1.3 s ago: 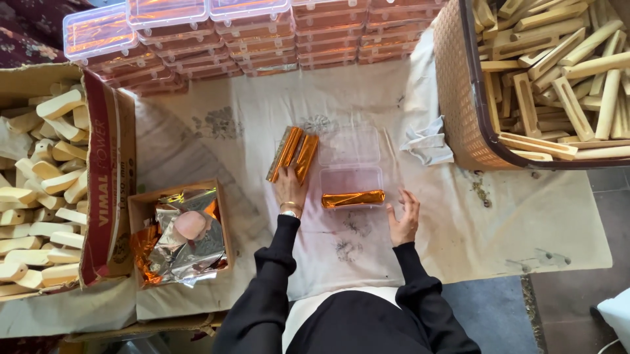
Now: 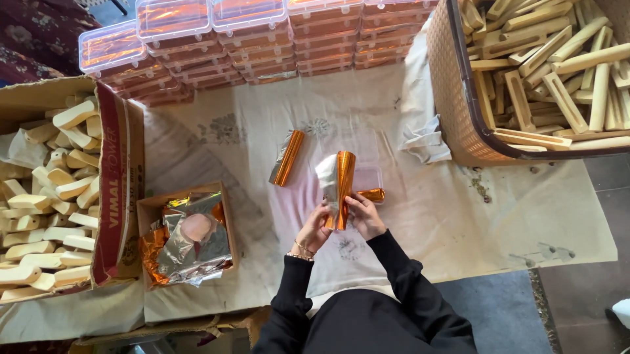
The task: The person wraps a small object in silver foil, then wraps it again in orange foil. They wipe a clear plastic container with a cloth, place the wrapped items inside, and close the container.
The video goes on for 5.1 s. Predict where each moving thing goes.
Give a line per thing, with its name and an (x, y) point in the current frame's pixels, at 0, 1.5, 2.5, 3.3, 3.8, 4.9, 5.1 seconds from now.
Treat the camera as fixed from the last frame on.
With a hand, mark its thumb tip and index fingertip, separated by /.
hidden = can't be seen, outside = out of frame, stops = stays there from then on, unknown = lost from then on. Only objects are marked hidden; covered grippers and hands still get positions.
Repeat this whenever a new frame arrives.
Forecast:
orange foil-wrapped bar: (341, 189) (352, 183) (355, 204) (356, 208) (354, 205) (355, 182) (354, 183)
left hand: (319, 207)/(328, 201) (343, 215)/(344, 196) (335, 215)/(339, 203) (338, 210)/(341, 203) (335, 206)/(336, 201) (335, 183)/(332, 181) (333, 185)/(331, 184)
right hand: (350, 198)/(344, 190) (354, 198)/(354, 192) (369, 190)/(372, 182) (366, 219)/(365, 192) (370, 213)/(363, 195) (365, 178)/(369, 169) (364, 182)/(368, 175)

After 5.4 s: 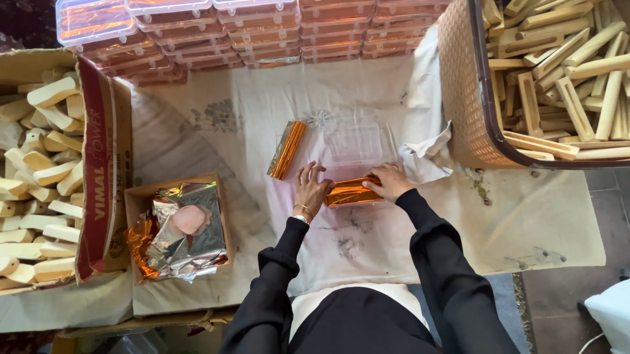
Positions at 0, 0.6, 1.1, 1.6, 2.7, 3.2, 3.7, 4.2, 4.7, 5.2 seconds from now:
orange foil-wrapped bar with silver edge: (286, 149) (286, 149) (286, 149) (290, 143) (363, 173) (360, 175) stops
left hand: (333, 185)/(330, 185) (309, 192)/(307, 180) (278, 184)/(272, 174) (288, 162)/(268, 141) (345, 184)/(346, 172) stops
right hand: (364, 184)/(367, 176) (378, 175)/(388, 163) (374, 172)/(377, 162) (391, 178)/(386, 174) (394, 183)/(389, 178) (393, 185)/(389, 181) (393, 185)/(389, 182) (382, 171)/(382, 163) (378, 171)/(380, 166) (378, 171)/(381, 169)

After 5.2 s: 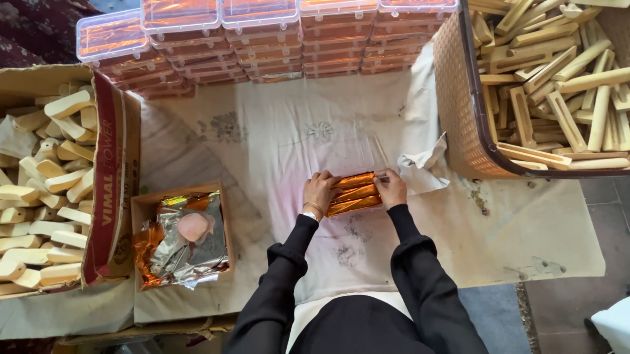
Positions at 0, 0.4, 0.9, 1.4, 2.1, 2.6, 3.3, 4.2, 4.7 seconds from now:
left hand: (340, 189)/(340, 178) (313, 185)/(308, 175) (318, 185)/(313, 177) (315, 196)/(312, 189) (318, 208)/(316, 198) stops
right hand: (374, 176)/(377, 174) (374, 178)/(379, 170) (375, 178)/(378, 172) (378, 187)/(378, 177) (383, 198)/(390, 185) (379, 196)/(382, 181) (380, 194)/(374, 158) (379, 195)/(384, 160) (382, 198)/(371, 178)

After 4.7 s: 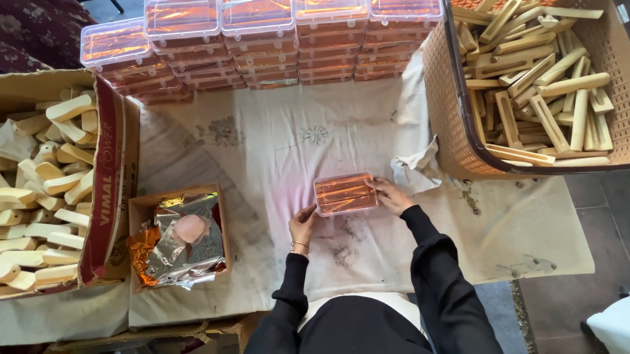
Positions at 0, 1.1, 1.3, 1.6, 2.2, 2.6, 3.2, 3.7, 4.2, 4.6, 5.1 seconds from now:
white wiping cloth: (416, 169) (416, 169) (416, 169) (407, 173) (343, 183) (329, 213) (337, 206) (327, 204) (326, 205) (361, 200) (319, 185)
left hand: (315, 211)/(312, 204) (317, 203)/(311, 196) (314, 204)/(310, 198) (306, 200)/(309, 200) (311, 208)/(310, 202) (313, 208)/(311, 202) (313, 208)/(310, 202) (312, 208)/(311, 202) (306, 204)/(311, 205) (318, 208)/(315, 205) (318, 212)/(313, 203)
right hand: (376, 200)/(365, 180) (362, 197)/(368, 176) (381, 171)/(392, 153) (408, 178)/(399, 174) (336, 202)/(335, 185) (339, 219)/(328, 209) (333, 217)/(334, 201) (335, 216)/(318, 203) (330, 215)/(321, 213) (356, 207)/(359, 201) (323, 190)/(315, 186)

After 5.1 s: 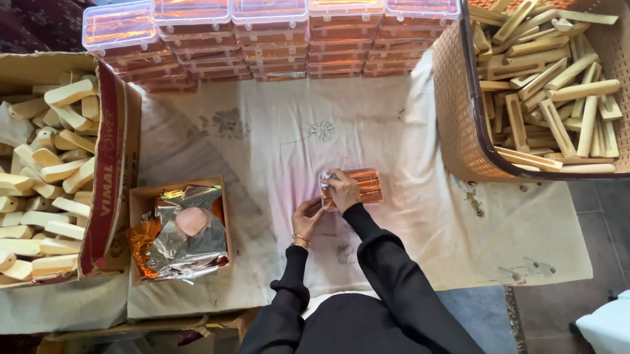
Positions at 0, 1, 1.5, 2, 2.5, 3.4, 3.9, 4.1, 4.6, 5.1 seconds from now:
white wiping cloth: (328, 180) (358, 194) (330, 195) (359, 195) (361, 197) (326, 186) (364, 199) (366, 195) (334, 185) (353, 180)
left hand: (325, 207)/(319, 198) (327, 208)/(321, 198) (316, 209)/(312, 199) (315, 204)/(310, 197) (315, 203)/(310, 196) (327, 213)/(318, 197) (327, 209)/(320, 202) (326, 209)/(318, 206) (316, 211)/(318, 213) (315, 209)/(316, 215)
right hand: (331, 186)/(323, 181) (362, 204)/(355, 196) (335, 205)/(325, 198) (361, 207)/(351, 197) (354, 208)/(352, 199) (321, 201)/(322, 184) (367, 208)/(360, 197) (367, 207)/(361, 194) (339, 195)/(331, 186) (353, 190)/(346, 182)

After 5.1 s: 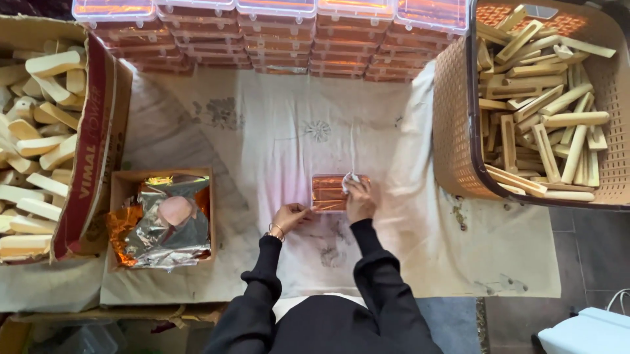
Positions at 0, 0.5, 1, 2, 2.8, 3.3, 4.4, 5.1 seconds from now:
white wiping cloth: (350, 182) (344, 192) (316, 189) (340, 182) (325, 203) (319, 186) (319, 194) (319, 199)
right hand: (350, 192)/(343, 183) (349, 201)/(341, 196) (323, 194)/(316, 192) (344, 189)/(336, 181) (335, 211)/(326, 202) (326, 196)/(316, 186) (323, 206)/(316, 193) (321, 212)/(312, 202)

